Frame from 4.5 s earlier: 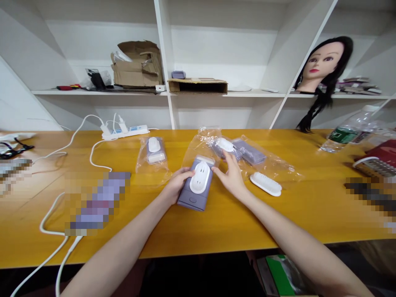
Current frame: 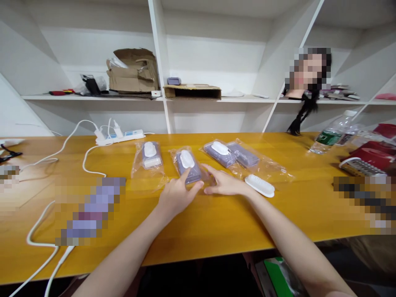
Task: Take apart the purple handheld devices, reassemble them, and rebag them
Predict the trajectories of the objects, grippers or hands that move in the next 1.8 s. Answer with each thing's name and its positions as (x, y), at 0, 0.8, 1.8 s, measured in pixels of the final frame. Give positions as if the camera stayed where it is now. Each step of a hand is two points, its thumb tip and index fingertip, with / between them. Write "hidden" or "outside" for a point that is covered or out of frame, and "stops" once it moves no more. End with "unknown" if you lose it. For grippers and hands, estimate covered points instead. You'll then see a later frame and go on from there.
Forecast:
bagged purple device with white cap: (220, 153) (220, 153) (205, 157)
bagged purple device without cap: (243, 155) (240, 153) (226, 156)
left hand: (200, 183)/(192, 170) (202, 190)/(200, 182) (202, 188)/(203, 182)
right hand: (204, 189)/(198, 168) (236, 162)/(234, 157) (228, 159)/(227, 154)

